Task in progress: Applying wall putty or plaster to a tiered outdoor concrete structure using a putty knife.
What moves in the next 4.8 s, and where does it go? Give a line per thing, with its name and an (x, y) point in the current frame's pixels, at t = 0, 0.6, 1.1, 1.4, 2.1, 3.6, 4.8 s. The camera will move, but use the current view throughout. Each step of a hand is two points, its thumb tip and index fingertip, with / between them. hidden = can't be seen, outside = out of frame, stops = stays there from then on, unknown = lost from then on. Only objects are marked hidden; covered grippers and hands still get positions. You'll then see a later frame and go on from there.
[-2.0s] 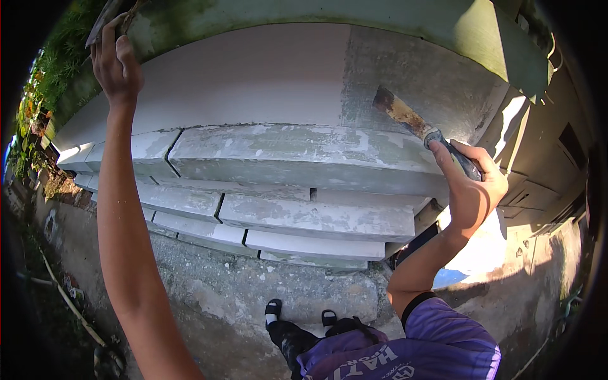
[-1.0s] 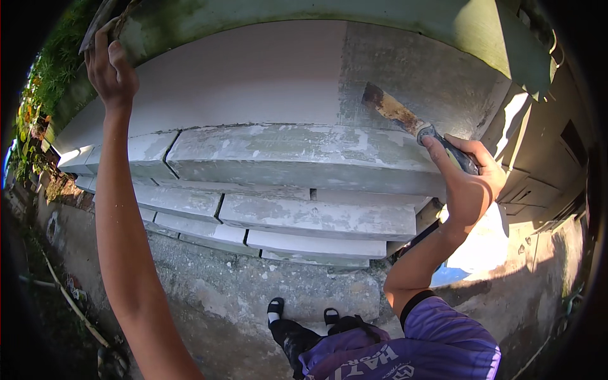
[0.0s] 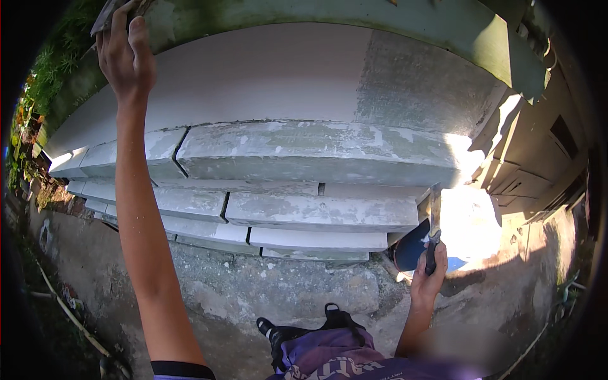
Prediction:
rusty putty knife with dark handle: (434, 231) (367, 295) (420, 148) (398, 101) (418, 102) (410, 111) (378, 105)
folded piece of sandpaper: (106, 15) outside (111, 17) (105, 23) (109, 17) (106, 22) hidden
left hand: (134, 26)/(135, 3) (163, 10)/outside (152, 19)/(150, 2) (139, 29)/(146, 3) (139, 30)/(148, 2) (137, 30)/(145, 1) (136, 12)/(140, 4)
right hand: (444, 248)/(438, 244) (390, 317)/(384, 306) (506, 144)/(482, 156) (458, 78)/(442, 107) (467, 76)/(459, 92) (460, 83)/(449, 94) (413, 63)/(407, 85)

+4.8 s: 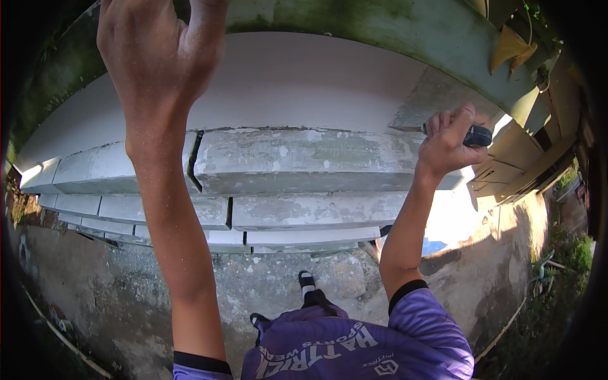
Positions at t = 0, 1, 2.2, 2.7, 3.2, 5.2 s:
rusty putty knife with dark handle: (430, 130) (441, 120) (450, 128) (431, 118) (434, 116) (431, 130)
right hand: (467, 103)/(459, 120) (442, 90)/(438, 115) (456, 102)/(449, 130) (434, 88)/(430, 115) (435, 92)/(434, 122) (435, 106)/(429, 136)

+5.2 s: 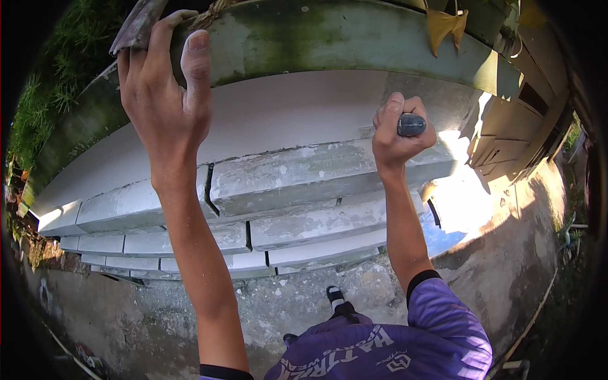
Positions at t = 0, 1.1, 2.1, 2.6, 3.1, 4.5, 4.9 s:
rusty putty knife with dark handle: (403, 126) (399, 119) (414, 113) (396, 113) (411, 116) (425, 106) (426, 123)
folded piece of sandpaper: (138, 24) (135, 32) (130, 41) (130, 41) (130, 41) (158, 7) (158, 10)
left hand: (210, 37)/(190, 17) (211, 36)/(193, 12) (207, 43)/(191, 15) (224, 11)/(188, 18) (199, 45)/(185, 13) (188, 43)/(172, 21) (182, 46)/(171, 22)
right hand: (402, 104)/(403, 132) (389, 92)/(393, 117) (410, 86)/(409, 113) (395, 91)/(398, 118) (411, 87)/(409, 113) (435, 86)/(427, 103) (446, 96)/(437, 113)

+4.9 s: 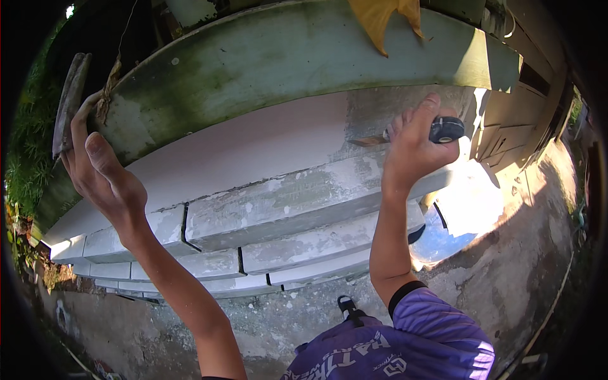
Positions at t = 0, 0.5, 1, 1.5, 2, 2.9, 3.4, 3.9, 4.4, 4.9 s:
rusty putty knife with dark handle: (399, 136) (409, 123) (410, 125) (402, 116) (388, 106) (392, 328) (359, 318) (384, 351) (366, 354) (351, 360)
folded piece of sandpaper: (71, 104) (68, 104) (68, 103) (69, 103) (64, 104) (78, 92) (226, 307) outside (240, 374) hidden
left hand: (88, 143)/(97, 97) (89, 139)/(94, 94) (88, 140)/(97, 94) (88, 141)/(98, 95) (88, 134)/(99, 94) (117, 112)/(107, 84) (247, 320)/(238, 310) outside (244, 372)/(244, 369) (248, 373)/(251, 372)
right hand: (421, 97)/(413, 121) (415, 93)/(405, 118) (417, 92)/(411, 119) (401, 88)/(396, 112) (387, 85)/(386, 103) (401, 335)/(399, 330) (370, 319)/(364, 321) (386, 355)/(390, 351) (361, 356)/(370, 358) (349, 363)/(346, 364)

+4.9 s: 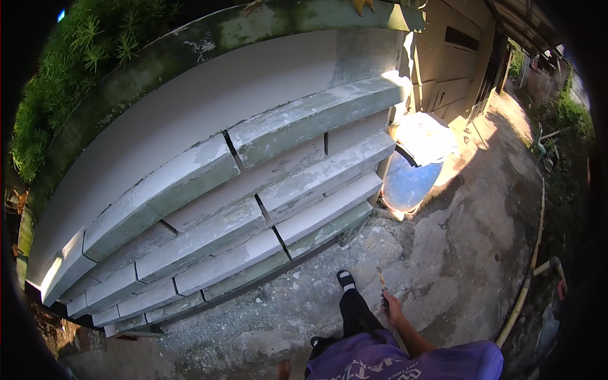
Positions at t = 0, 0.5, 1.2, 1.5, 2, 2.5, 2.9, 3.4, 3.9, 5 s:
rusty putty knife with dark handle: (384, 289) (384, 116) (353, 65) (353, 63) (355, 65) (355, 65) (353, 61) (355, 69) (354, 82) (323, 213)
folded piece of sandpaper: hidden hidden (297, 299) (297, 308) (295, 310) (294, 312) (294, 314) (291, 314) (294, 315) (282, 344)
left hand: (284, 362)/(286, 361) (293, 330)/(294, 332) (306, 298)/(303, 293) (304, 307)/(301, 302) (303, 308)/(300, 304) (302, 310)/(299, 306) (300, 313)/(297, 308) (299, 313)/(296, 310) (301, 313)/(298, 309) (289, 343)/(287, 339)
right hand: (384, 291)/(381, 295) (382, 132)/(387, 114) (355, 80)/(356, 62) (354, 77)/(355, 60) (355, 75)/(358, 61) (354, 75)/(357, 63) (353, 71)/(356, 58) (357, 80)/(359, 67) (356, 95)/(359, 79) (332, 232)/(329, 210)

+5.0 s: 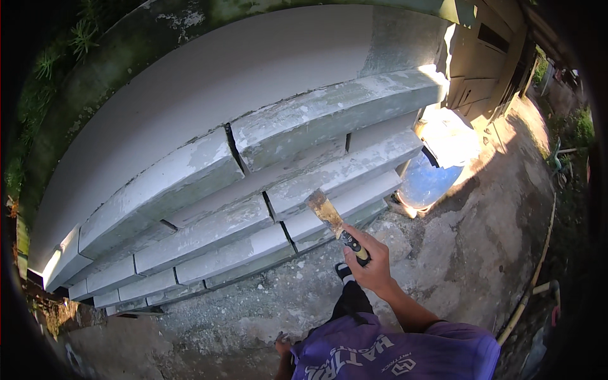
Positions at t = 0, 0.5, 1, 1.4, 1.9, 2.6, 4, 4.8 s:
rusty putty knife with dark handle: (340, 229) (365, 295) (407, 261) (447, 226) (464, 222) (474, 234) (375, 273) (435, 106)
folded piece of sandpaper: (280, 338) (270, 313) (225, 175) (314, 76) (388, 61) (416, 202) hidden (236, 255)
left hand: (288, 338)/(285, 333) (283, 322)/(278, 314) (305, 184)/(266, 151) (385, 113)/(332, 88) (435, 104)/(394, 80) (421, 228)/(411, 223) (251, 331)/(248, 334) (265, 266)/(256, 259)
right hand: (348, 251)/(348, 227) (366, 310)/(370, 292) (408, 276)/(412, 257) (448, 241)/(451, 224) (464, 235)/(468, 220) (474, 248)/(477, 235) (374, 292)/(379, 273) (457, 110)/(464, 106)

